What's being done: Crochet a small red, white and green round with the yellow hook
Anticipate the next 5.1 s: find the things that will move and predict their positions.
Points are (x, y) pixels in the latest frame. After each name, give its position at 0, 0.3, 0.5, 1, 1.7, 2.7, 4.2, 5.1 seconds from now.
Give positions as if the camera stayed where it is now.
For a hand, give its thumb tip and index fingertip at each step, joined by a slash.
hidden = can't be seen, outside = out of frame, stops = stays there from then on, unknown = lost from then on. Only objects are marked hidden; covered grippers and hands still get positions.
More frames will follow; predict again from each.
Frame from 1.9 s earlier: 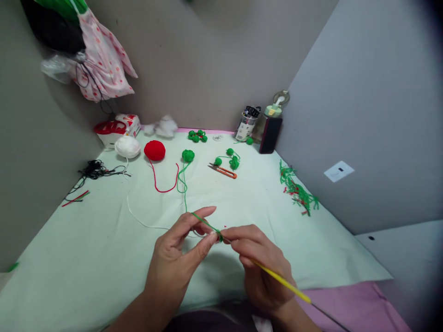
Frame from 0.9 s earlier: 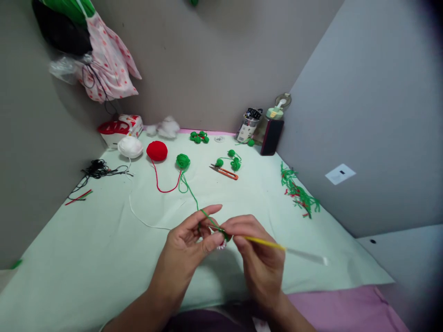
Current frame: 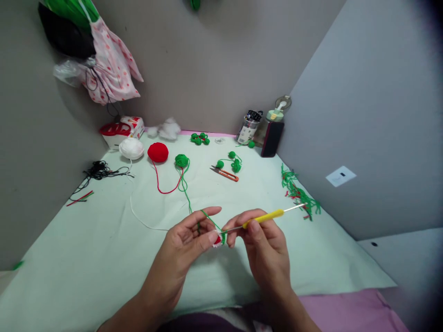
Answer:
yellow crochet hook: (264, 218) (278, 283) (248, 284) (242, 281) (265, 217) (277, 230) (215, 180) (180, 165)
red, white and green crochet round: (219, 239) (220, 236) (218, 237) (217, 234) (221, 238) (219, 235) (202, 190) (179, 183)
left hand: (221, 228)/(220, 208) (222, 228)/(215, 207) (221, 226)/(218, 205) (224, 226)/(220, 205) (221, 226)/(221, 211) (220, 226)/(217, 206) (205, 177)/(202, 180) (181, 173)/(174, 171)
right hand: (251, 220)/(238, 224) (234, 251)/(222, 240) (229, 246)/(215, 238) (228, 244)/(218, 234) (253, 218)/(239, 223) (252, 228)/(242, 228) (205, 178)/(212, 193) (214, 177)/(217, 170)

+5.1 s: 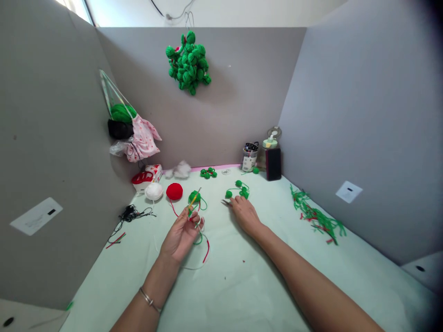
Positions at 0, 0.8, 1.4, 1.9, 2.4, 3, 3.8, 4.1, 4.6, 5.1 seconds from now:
yellow crochet hook: (193, 202) (201, 207) (202, 205) (219, 214) (228, 221) (244, 236) (254, 245) (254, 236) (272, 278) (260, 291)
red, white and green crochet round: (193, 218) (199, 219) (197, 216) (204, 222) (201, 224) (213, 237) (222, 255) (223, 257) (219, 257) (224, 255)
orange thread snips: (228, 204) (207, 222) (216, 216) (227, 218) stops
left hand: (194, 209)/(189, 208) (198, 209)/(195, 210) (198, 209)/(195, 213) (206, 216)/(203, 223) (203, 212)/(200, 221) (213, 227)/(213, 227) (220, 247)/(219, 234) (218, 247)/(221, 237) (215, 251)/(217, 240) (219, 250)/(213, 229)
right hand: (224, 209)/(227, 201) (207, 219)/(206, 233) (217, 217)/(219, 224) (204, 223)/(205, 230) unknown

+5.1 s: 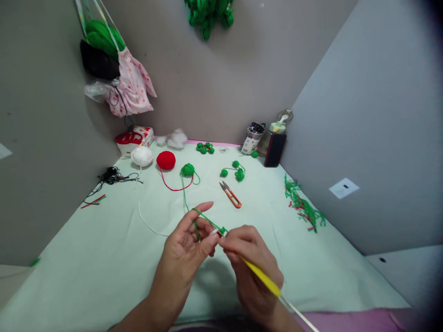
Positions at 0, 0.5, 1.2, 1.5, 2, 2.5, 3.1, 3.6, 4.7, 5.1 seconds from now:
yellow crochet hook: (262, 276) (271, 252) (272, 229) (263, 223) (272, 285) (242, 300) (276, 235) (239, 278) (265, 280) (269, 234)
red, white and green crochet round: (220, 232) (212, 235) (213, 229) (220, 236) (215, 235) (220, 239) (215, 235) (211, 236) (216, 234) (220, 237)
left hand: (217, 228)/(210, 204) (216, 228)/(218, 211) (218, 224)/(217, 209) (224, 229)/(223, 211) (219, 230)/(215, 211) (223, 231)/(216, 209) (219, 229)/(215, 210) (224, 230)/(222, 211) (221, 230)/(216, 210) (224, 230)/(222, 212)
right hand: (229, 249)/(216, 244) (239, 238)/(226, 237) (240, 225)/(231, 227) (241, 222)/(230, 226) (238, 255)/(223, 249) (221, 252)/(210, 242) (250, 228)/(237, 232) (226, 241)/(216, 234) (230, 251)/(217, 243) (242, 229)/(231, 231)

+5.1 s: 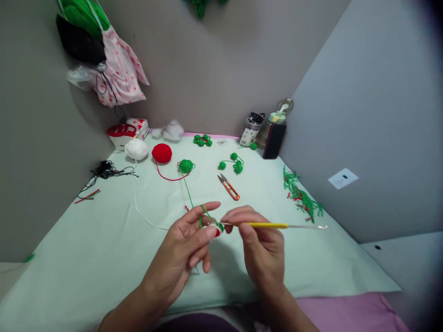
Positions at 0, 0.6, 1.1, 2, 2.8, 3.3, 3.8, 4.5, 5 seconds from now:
yellow crochet hook: (267, 225) (260, 226) (274, 241) (269, 218) (260, 214) (230, 272) (266, 218) (277, 235) (269, 245)
left hand: (221, 222)/(219, 203) (223, 223)/(221, 205) (219, 223)/(215, 206) (217, 220)/(216, 201) (220, 222)/(219, 202) (218, 221)/(211, 198) (220, 222)/(216, 200) (218, 221)/(218, 204) (219, 219)/(220, 206)
right hand: (240, 221)/(228, 223) (236, 219)/(225, 222) (241, 232)/(227, 227) (245, 217)/(232, 220) (239, 213)/(228, 216) (225, 241)/(211, 231) (243, 217)/(232, 218) (245, 229)/(231, 226) (238, 232)/(226, 224)

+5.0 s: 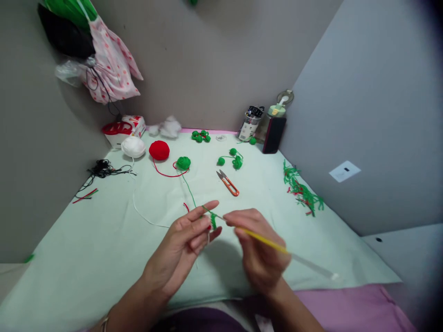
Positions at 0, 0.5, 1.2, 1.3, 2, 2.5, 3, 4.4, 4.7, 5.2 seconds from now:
yellow crochet hook: (267, 242) (260, 208) (275, 228) (264, 217) (259, 222) (257, 221) (270, 224) (258, 218) (267, 219) (275, 253)
red, white and green crochet round: (212, 221) (216, 223) (211, 223) (216, 227) (217, 227) (222, 228) (214, 227) (218, 226) (214, 223) (215, 222)
left hand: (216, 216)/(218, 202) (219, 217)/(217, 201) (215, 216)/(217, 200) (216, 218)/(217, 199) (220, 219)/(216, 197) (221, 225)/(219, 203) (216, 220)/(214, 203) (220, 220)/(216, 199) (217, 217)/(212, 201) (217, 217)/(205, 192)
right hand: (235, 228)/(222, 221) (245, 210)/(232, 213) (241, 222)/(228, 218) (240, 217)/(227, 219) (231, 219)/(220, 220) (235, 217)/(225, 219) (242, 222)/(229, 221) (233, 217)/(222, 218) (243, 217)/(233, 218) (238, 235)/(229, 225)

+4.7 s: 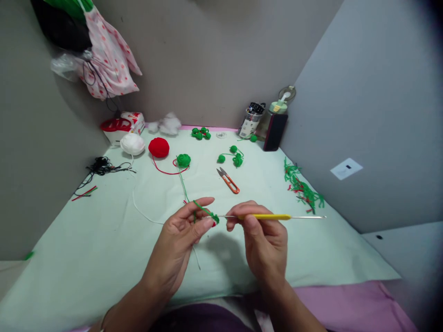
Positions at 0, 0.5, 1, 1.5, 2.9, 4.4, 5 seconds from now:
yellow crochet hook: (269, 217) (276, 251) (268, 219) (273, 250) (258, 244) (262, 265) (274, 283)
left hand: (217, 215)/(212, 199) (217, 215)/(205, 189) (222, 217)/(208, 189) (218, 219)/(203, 186) (221, 217)/(214, 195) (224, 219)/(210, 190) (222, 223)/(203, 188)
right hand: (244, 215)/(234, 216) (239, 233)/(230, 222) (244, 215)/(234, 216) (241, 234)/(225, 231) (226, 229)/(215, 221) (231, 235)/(221, 227) (239, 243)/(228, 232)

